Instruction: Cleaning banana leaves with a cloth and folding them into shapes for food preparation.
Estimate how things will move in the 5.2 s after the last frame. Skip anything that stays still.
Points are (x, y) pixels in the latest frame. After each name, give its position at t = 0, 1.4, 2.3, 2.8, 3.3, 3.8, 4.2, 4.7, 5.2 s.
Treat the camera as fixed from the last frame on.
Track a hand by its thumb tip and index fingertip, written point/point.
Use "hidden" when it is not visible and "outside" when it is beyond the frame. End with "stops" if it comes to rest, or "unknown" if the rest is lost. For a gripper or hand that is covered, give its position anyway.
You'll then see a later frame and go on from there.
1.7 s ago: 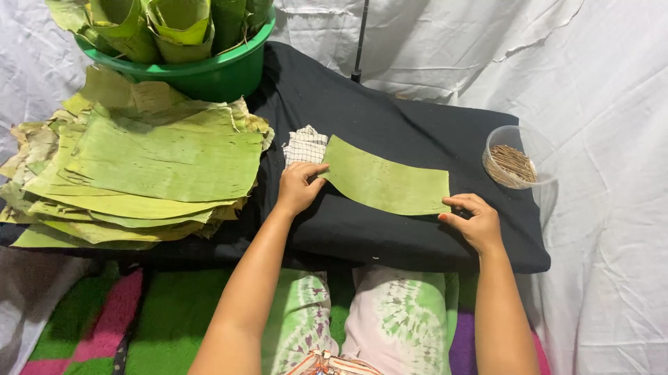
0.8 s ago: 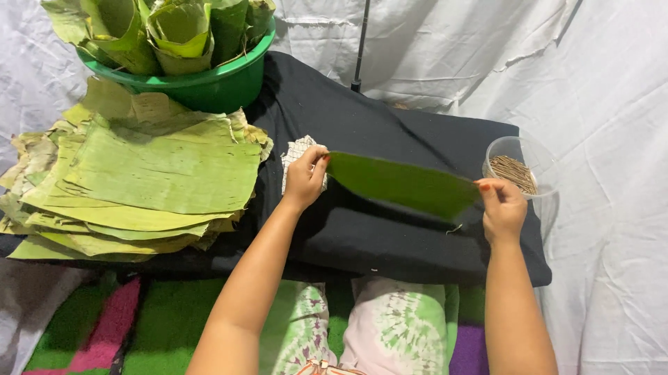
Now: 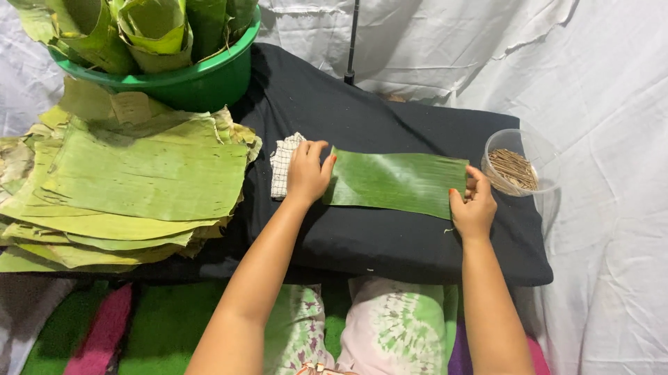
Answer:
white checkered cloth: (286, 164) (394, 168) (402, 168) (347, 153) (387, 174) (356, 169) (339, 162) (385, 170) (339, 160)
left hand: (332, 157)/(327, 146) (420, 204)/(418, 189) (424, 199)/(433, 185) (367, 175)/(371, 161) (414, 209)/(412, 190) (378, 199)/(380, 183) (356, 180)/(361, 168) (403, 204)/(404, 183) (354, 180)/(354, 165)
right hand: (453, 193)/(470, 169) (448, 197)/(451, 187) stops

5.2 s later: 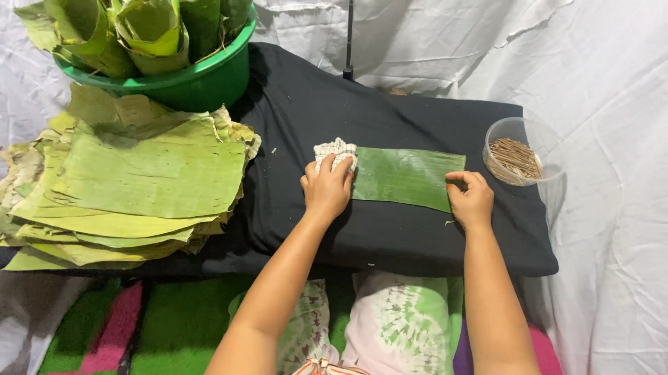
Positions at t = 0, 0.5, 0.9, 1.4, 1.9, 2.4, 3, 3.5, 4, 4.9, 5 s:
white checkered cloth: (335, 156) (381, 181) (381, 181) (376, 170) (438, 172) (371, 157) (430, 162) (355, 165) (425, 177) (475, 198) (474, 199)
left hand: (351, 175)/(350, 160) (371, 179)/(370, 166) (337, 180)/(336, 164) (336, 180)/(335, 165) (335, 179)/(334, 163) (335, 179)/(335, 165) (336, 179)/(335, 164) (336, 178)/(334, 164) (336, 178)/(334, 164) (339, 199)/(342, 179) (336, 193)/(341, 183)
right hand: (450, 189)/(447, 179) (450, 189)/(448, 180) (452, 183)/(454, 173) (363, 183)/(375, 161) (440, 183)/(444, 171) (367, 172)/(373, 154) (434, 174)/(437, 160) (357, 190)/(362, 164) (426, 200)/(432, 177) (492, 221)/(487, 199) (491, 220)/(487, 200)

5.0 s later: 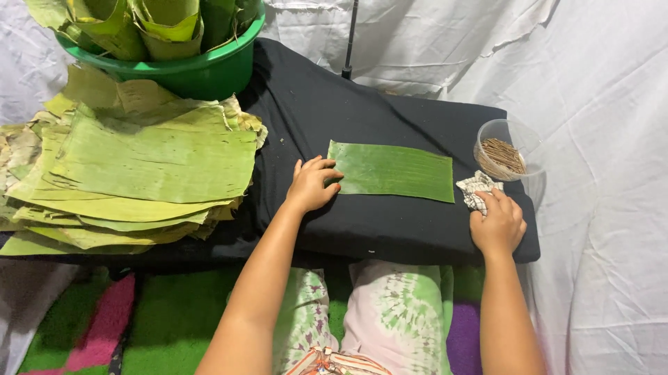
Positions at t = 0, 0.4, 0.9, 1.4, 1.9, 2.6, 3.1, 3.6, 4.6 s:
banana leaf piece: (391, 171) (389, 174) (389, 173) (392, 172) (397, 172) (380, 181) (384, 176) (376, 173) (368, 174)
white checkered cloth: (478, 190) (478, 191) (492, 201) stops
left hand: (337, 187)/(342, 178) (335, 178)/(340, 175) (332, 176)/(337, 173) (339, 177)/(337, 171) (328, 164)/(331, 161) (320, 162)/(310, 139) (331, 175)/(323, 147) (316, 167)/(304, 141) (338, 178)/(321, 174)
right hand: (480, 214)/(476, 196) (480, 214)/(477, 194) (445, 208)/(446, 196) (459, 190)/(457, 189) (467, 169)/(469, 166) (432, 175)/(445, 150) (436, 174)/(447, 153) (432, 178)/(431, 168) (429, 181)/(428, 170)

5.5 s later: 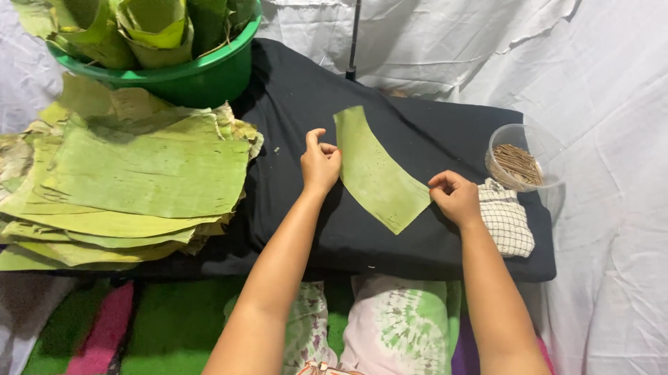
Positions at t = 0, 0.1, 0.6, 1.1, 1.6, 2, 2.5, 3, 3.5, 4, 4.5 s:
banana leaf piece: (376, 177) (377, 175) (380, 178) (390, 191) (396, 196) (399, 196) (400, 196) (401, 176) (392, 170) (403, 169) (421, 178)
left hand: (336, 156)/(324, 134) (341, 163)/(330, 142) (341, 165)/(346, 158) (351, 173)/(362, 169) (362, 176)/(371, 175) (371, 194)/(380, 176) (369, 256)/(380, 231) (365, 178)/(367, 181) (359, 163)/(360, 163) (391, 205)/(393, 169) (405, 207)/(407, 169)
right hand: (434, 192)/(431, 186) (435, 191)/(431, 185) (436, 192)/(431, 184) (438, 189)/(435, 172) (440, 183)/(434, 160) (430, 184)/(419, 173) (431, 181)/(419, 173) (459, 168)/(421, 183) (415, 192)/(416, 189) (419, 189)/(422, 191) (437, 192)/(437, 202)

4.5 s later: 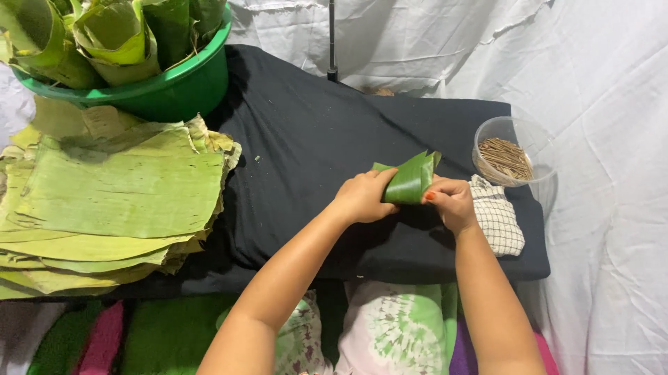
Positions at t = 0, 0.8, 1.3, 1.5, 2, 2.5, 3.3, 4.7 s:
banana leaf piece: (407, 180) (412, 191) (405, 184) (406, 180) (410, 202) (409, 206) (409, 206) (447, 165)
left hand: (393, 210)/(394, 171) (402, 216)/(408, 200) (394, 219)/(404, 193) (397, 214)/(407, 186) (410, 177)/(414, 151) (407, 182)/(410, 182) (413, 195)/(410, 187) (443, 160)/(440, 160)
right hand: (424, 193)/(426, 203) (434, 199)/(434, 206) (413, 201)/(431, 173) (414, 193)/(422, 173) (419, 193)/(425, 197) (414, 198)/(421, 200) (414, 194)/(419, 195) (507, 161)/(502, 159)

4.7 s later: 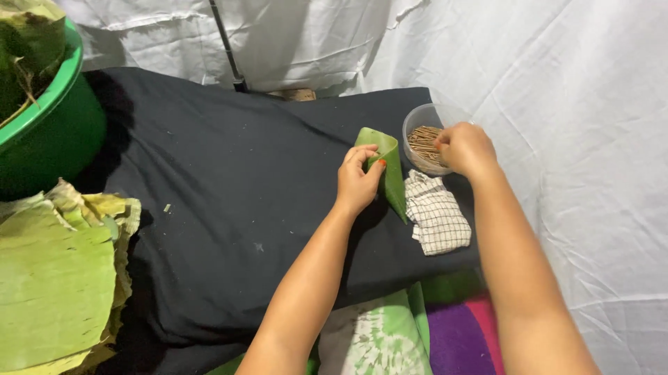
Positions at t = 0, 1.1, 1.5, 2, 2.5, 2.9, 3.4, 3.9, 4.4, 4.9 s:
thin wooden toothpick: hidden (402, 147) (386, 156) (378, 157) (384, 158) stops
left hand: (382, 163)/(380, 163) (374, 161)/(373, 159) (370, 161)/(371, 155) (370, 163)/(373, 157) (370, 163)/(373, 156) (371, 165)/(378, 155) (369, 167)/(375, 155) (372, 168)/(376, 157) (374, 163)/(378, 158) (371, 159)/(374, 153)
right hand: (445, 148)/(439, 146) (404, 146)/(411, 135) (399, 148)/(409, 149) (384, 154)/(394, 153) (400, 149)/(415, 147) (404, 148)/(418, 144) (399, 152)/(415, 150) (398, 152)/(414, 146) (396, 156)/(412, 150) (388, 160)/(403, 148)

